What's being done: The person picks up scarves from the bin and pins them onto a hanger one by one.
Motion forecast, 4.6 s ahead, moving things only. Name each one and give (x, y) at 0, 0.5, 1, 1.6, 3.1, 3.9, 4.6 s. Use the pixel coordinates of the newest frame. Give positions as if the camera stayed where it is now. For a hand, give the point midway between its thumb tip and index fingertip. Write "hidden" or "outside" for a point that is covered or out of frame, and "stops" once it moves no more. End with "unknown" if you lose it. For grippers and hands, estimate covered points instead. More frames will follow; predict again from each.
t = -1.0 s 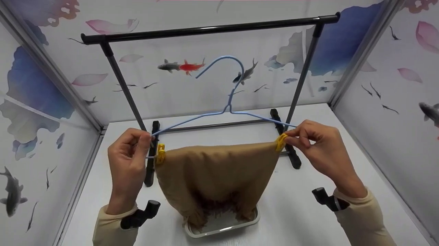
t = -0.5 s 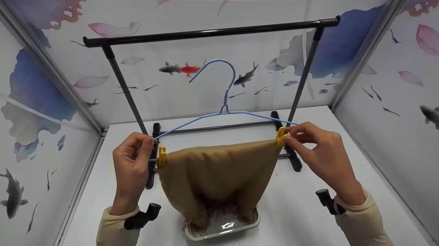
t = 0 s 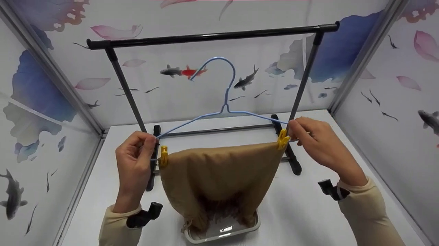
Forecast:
light blue wire hanger: (226, 113) (228, 112) (226, 108) (234, 100) (220, 122) (228, 64) hidden
brown fringed scarf: (221, 180) (220, 179) (222, 174) (227, 172) (224, 158) (224, 137) hidden
yellow clothespin: (164, 156) (164, 153) (166, 144) (173, 135) (171, 147) (186, 88) hidden
yellow clothespin: (283, 139) (283, 141) (284, 133) (292, 128) (276, 134) (273, 98) hidden
left hand: (161, 140) (163, 137) (155, 127) (130, 97) (136, 100) (135, 101) unknown
right hand: (292, 131) (288, 132) (303, 126) (311, 119) (294, 128) (287, 91) unknown

